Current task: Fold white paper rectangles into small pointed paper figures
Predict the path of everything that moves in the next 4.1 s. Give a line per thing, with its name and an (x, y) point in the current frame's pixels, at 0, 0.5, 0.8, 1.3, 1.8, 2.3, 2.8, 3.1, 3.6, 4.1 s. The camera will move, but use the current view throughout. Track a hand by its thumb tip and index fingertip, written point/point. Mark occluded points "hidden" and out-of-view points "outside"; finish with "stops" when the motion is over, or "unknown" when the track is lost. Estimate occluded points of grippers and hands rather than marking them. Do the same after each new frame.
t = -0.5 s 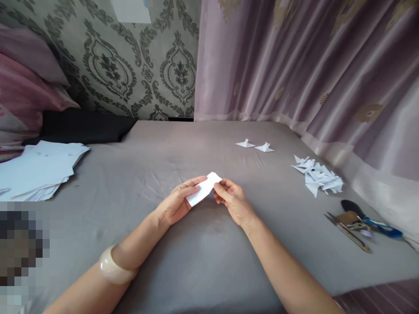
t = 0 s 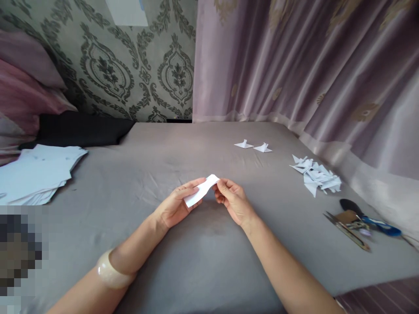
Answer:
white paper square: (202, 190) (207, 193) (210, 193) (206, 192) (204, 190) (204, 188) (205, 187) (204, 186) (206, 185) (207, 182)
left hand: (200, 187)/(205, 180) (206, 192)/(209, 180) (217, 206)/(216, 186) (202, 189)/(205, 187) (194, 188)/(189, 178) (210, 206)/(208, 200) (209, 204)/(210, 204) (206, 200)/(207, 201) (205, 200)/(211, 201) (211, 193)/(210, 197)
right hand: (218, 181)/(215, 185) (213, 191)/(213, 185) (211, 193)/(212, 192) (214, 188)/(216, 180) (217, 188)/(218, 176) (219, 190)/(207, 189) (226, 200)/(212, 198) (221, 201)/(214, 199) (223, 207)/(217, 203) (224, 201)/(220, 203)

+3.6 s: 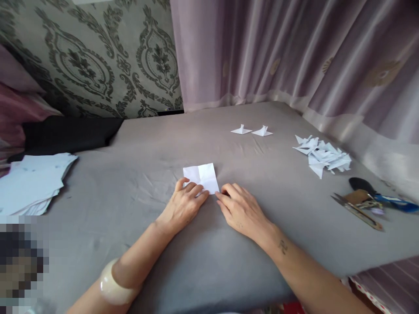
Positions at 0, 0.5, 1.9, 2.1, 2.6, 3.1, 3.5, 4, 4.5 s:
left hand: (201, 195)/(208, 194) (208, 187)/(208, 191) (208, 182)/(205, 189) (208, 183)/(205, 190) (205, 184)/(203, 186) (202, 181)/(202, 186) (201, 183)/(202, 186) (202, 187)/(206, 189) (190, 197)/(193, 196)
right hand: (221, 201)/(214, 197) (222, 194)/(218, 195) (227, 190)/(226, 192) (223, 191)/(214, 190) (213, 201)/(210, 194) (208, 200)/(206, 188) (218, 200)/(216, 201) (216, 192)/(210, 191) (209, 193)/(204, 192)

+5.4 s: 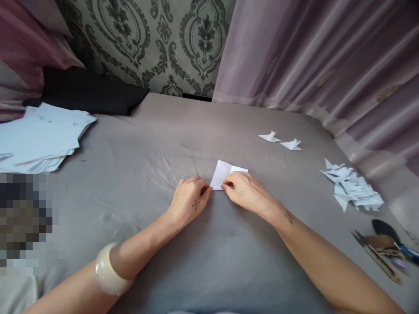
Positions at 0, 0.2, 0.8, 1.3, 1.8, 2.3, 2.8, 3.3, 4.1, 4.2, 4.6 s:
left hand: (210, 188)/(208, 193) (210, 189)/(208, 194) (208, 188)/(207, 187) (212, 191)/(222, 193) (219, 201)/(222, 197) (219, 201)/(224, 190) (222, 207)/(224, 191) (217, 208)/(219, 194) (209, 209)/(211, 202) (208, 208)/(209, 204) (212, 204)/(214, 190)
right hand: (225, 185)/(225, 191) (224, 184)/(225, 189) (224, 184)/(224, 187) (222, 186)/(221, 187) (249, 177)/(244, 176) (238, 194)/(230, 186) (233, 200)/(225, 189) (229, 205)/(221, 190) (221, 208)/(214, 190) (220, 208)/(213, 190) (219, 208)/(213, 193)

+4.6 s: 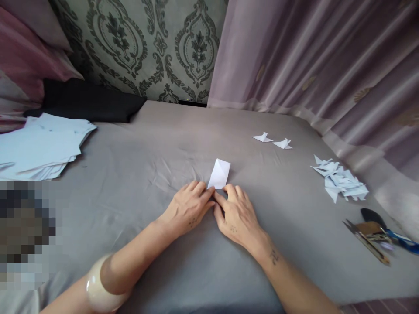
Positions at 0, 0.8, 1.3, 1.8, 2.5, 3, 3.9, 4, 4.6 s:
white paper square: (219, 174) (221, 176) (221, 179) (214, 181) (213, 180) (213, 179) stops
left hand: (212, 202)/(213, 189) (200, 186)/(213, 178) (204, 189)/(217, 185) (214, 196)/(220, 192) (221, 199)/(221, 199) (222, 194)/(218, 199) (221, 189)/(216, 195) stops
right hand: (219, 204)/(212, 192) (229, 195)/(231, 183) (234, 185)/(228, 183) (238, 195)/(227, 190) (233, 199)/(227, 196) (233, 197)/(228, 197) (242, 195)/(238, 195) (239, 196)/(236, 197) (235, 194)/(233, 197)

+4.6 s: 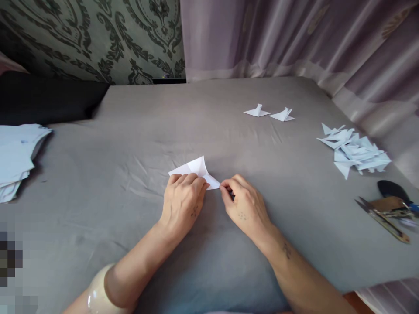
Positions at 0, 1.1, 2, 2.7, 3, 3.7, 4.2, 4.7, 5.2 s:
white paper square: (196, 170) (197, 171) (196, 172) (196, 171) (195, 172) (194, 172) (195, 175) (220, 170) (214, 171)
left hand: (206, 183)/(202, 190) (206, 183)/(202, 190) (205, 184)/(203, 191) (206, 185)/(203, 190) (198, 185)/(199, 185) (198, 185)/(199, 189) (197, 191)/(200, 186) (208, 187)/(214, 185) (193, 192)/(201, 188)
right hand: (224, 187)/(222, 191) (228, 187)/(227, 188) (234, 197)/(221, 191) (216, 203)/(213, 192) (210, 205)/(210, 189) (207, 209)/(203, 189) (218, 208)/(212, 195) (221, 197)/(218, 194) (216, 194)/(211, 190)

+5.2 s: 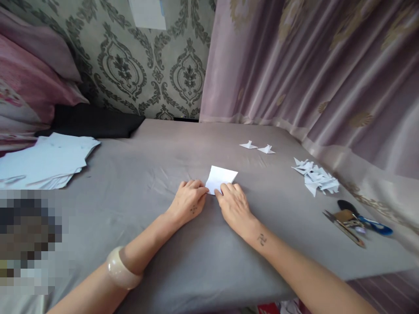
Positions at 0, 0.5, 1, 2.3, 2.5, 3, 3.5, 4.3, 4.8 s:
left hand: (204, 193)/(209, 193) (206, 190)/(207, 193) (204, 189)/(205, 193) (199, 186)/(208, 187) (208, 194)/(216, 196) (214, 197)/(217, 196) (213, 199)/(216, 197) (211, 202)/(219, 193) (207, 194)/(208, 196)
right hand: (221, 195)/(216, 195) (219, 190)/(218, 194) (219, 186)/(219, 191) (219, 188)/(217, 189) (221, 189)/(218, 191) (236, 186)/(232, 187) (229, 196)/(220, 189) (226, 203)/(217, 191) (222, 203)/(216, 190)

